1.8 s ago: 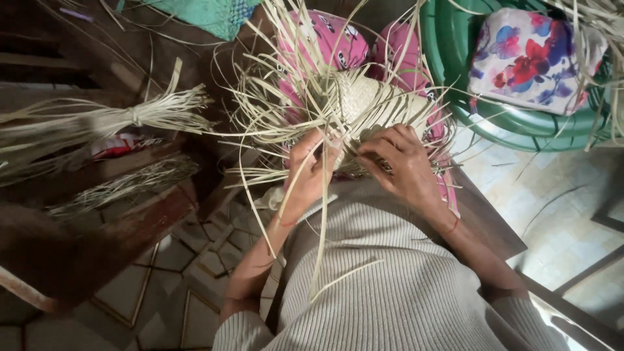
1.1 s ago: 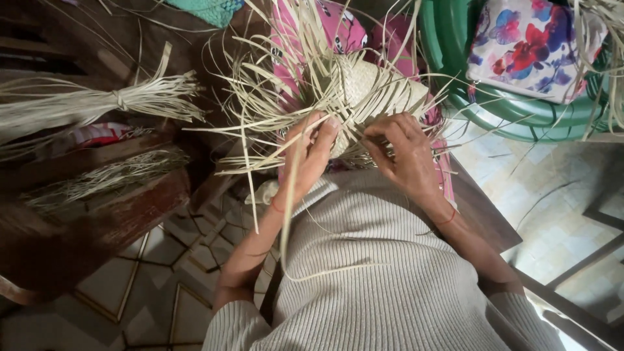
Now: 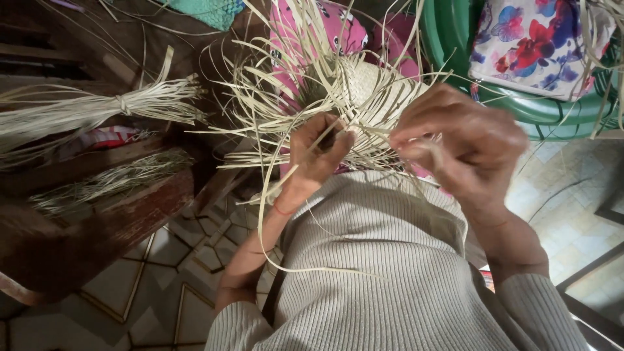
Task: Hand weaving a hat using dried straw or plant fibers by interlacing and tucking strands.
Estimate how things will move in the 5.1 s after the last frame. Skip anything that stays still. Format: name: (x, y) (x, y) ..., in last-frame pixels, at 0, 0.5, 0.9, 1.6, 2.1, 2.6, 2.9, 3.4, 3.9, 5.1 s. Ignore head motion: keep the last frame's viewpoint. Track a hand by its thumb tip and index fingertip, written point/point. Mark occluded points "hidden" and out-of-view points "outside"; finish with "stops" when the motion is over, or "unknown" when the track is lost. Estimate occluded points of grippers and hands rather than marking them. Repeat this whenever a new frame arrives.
partly woven straw hat: (369, 96) (365, 94) (367, 90) (365, 86) (362, 82) (361, 85) (365, 95) stops
left hand: (347, 134)/(343, 143) (339, 118)/(341, 135) (341, 125)/(345, 120) (340, 124)/(344, 123) (332, 127)/(336, 131) (336, 128)/(346, 126) (335, 127)/(341, 126) (341, 126)/(344, 128) (338, 120)/(342, 125) (338, 128)/(343, 124)
right hand: (412, 148)/(407, 140) (390, 113)/(388, 101) (359, 121)/(354, 120) (354, 109)/(347, 107) (341, 99)/(344, 105) (337, 129)/(336, 119) (347, 168)/(346, 164) (366, 178)/(356, 177) (375, 139)/(375, 120) (366, 133)/(354, 128)

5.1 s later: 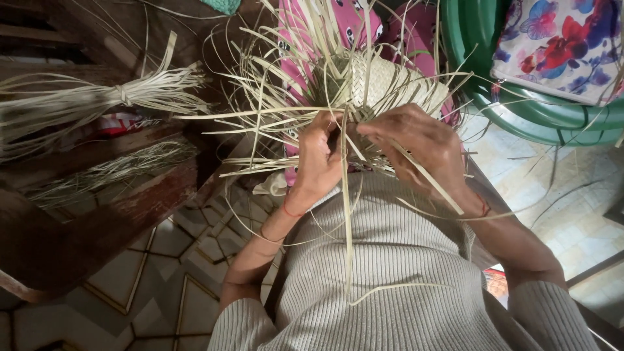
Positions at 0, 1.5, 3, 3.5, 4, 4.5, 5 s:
left hand: (348, 129)/(354, 126) (351, 124)/(352, 130) (349, 125)/(350, 134) (350, 122)/(355, 130) (357, 139)/(357, 128) (362, 117)/(357, 138) (355, 109)/(356, 135)
right hand: (379, 139)/(367, 134) (390, 183)/(380, 176) (386, 220)/(357, 212) unknown

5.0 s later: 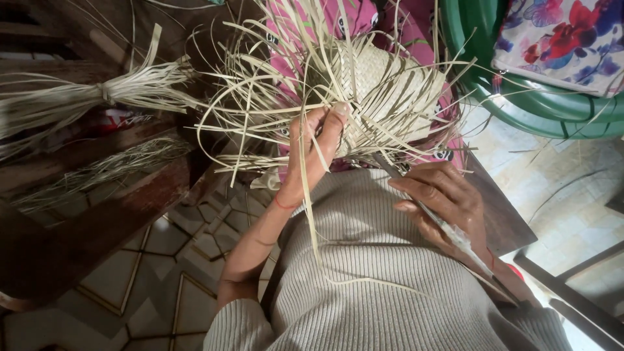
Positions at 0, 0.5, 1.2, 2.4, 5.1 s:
partly woven straw hat: (377, 93) (377, 93) (409, 77) (397, 88) (382, 85)
slim metal knife: (444, 226) (516, 208) hidden hidden hidden
left hand: (342, 107)/(345, 134) (343, 110)/(348, 128) (365, 94)/(364, 128) (359, 105)/(361, 127) (354, 118)/(352, 132)
right hand: (400, 204)/(393, 185) (480, 201)/(455, 191) (551, 177)/(533, 191) outside unknown

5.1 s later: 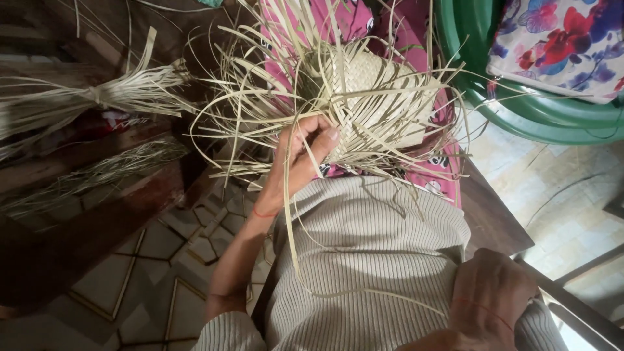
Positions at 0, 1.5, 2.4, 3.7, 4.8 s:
left hand: (341, 130)/(340, 143) (338, 148)/(336, 145) (345, 149)/(345, 142) (332, 139)/(327, 136) (338, 166)/(339, 152)

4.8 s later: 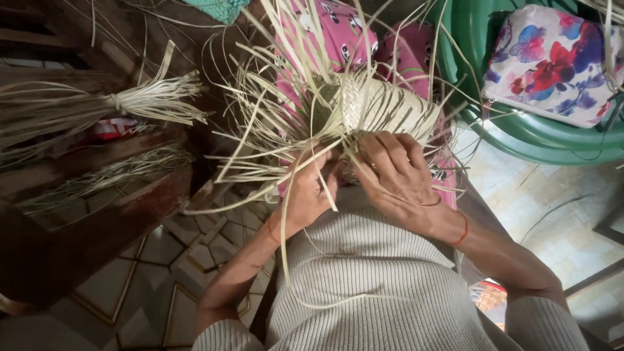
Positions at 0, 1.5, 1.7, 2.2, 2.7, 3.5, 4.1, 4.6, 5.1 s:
left hand: (347, 172)/(348, 159) (341, 153)/(338, 151) (348, 156)/(342, 152) (351, 155)/(348, 154) (349, 157)/(350, 159) (347, 165)/(345, 161) (364, 145)/(363, 151) (346, 140)/(348, 140) (354, 136)/(353, 155)
right hand: (360, 165)/(358, 155) (405, 199)/(394, 176) (378, 190)/(371, 172) (370, 170)/(367, 163) (364, 182)/(365, 179) (373, 154)/(358, 151) (422, 104)/(414, 112) (478, 70)/(464, 82) (376, 165)/(376, 160)

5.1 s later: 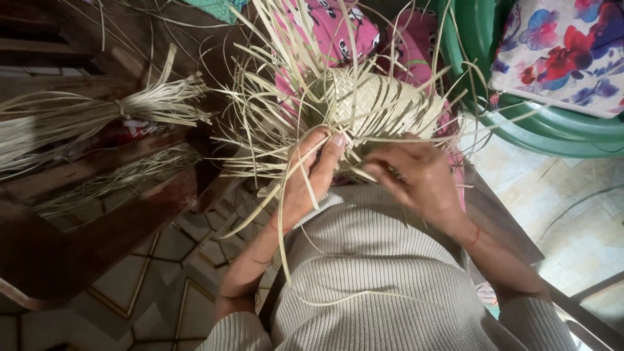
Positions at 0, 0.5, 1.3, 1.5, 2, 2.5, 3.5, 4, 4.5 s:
left hand: (344, 138)/(344, 156) (342, 134)/(344, 155) (347, 136)/(346, 160) (344, 139)/(348, 149) (341, 163)/(337, 150) (344, 166)/(342, 151) (333, 156)/(336, 147) (341, 158)/(345, 143) (322, 147)/(341, 133)
right hand: (371, 165)/(371, 159) (365, 173)/(365, 167) (373, 150)/(372, 152) (371, 149)/(372, 150) (370, 164)/(370, 162) (368, 186)/(376, 162) (380, 164)/(383, 163) (415, 239)/(410, 228) (424, 164)/(414, 158)

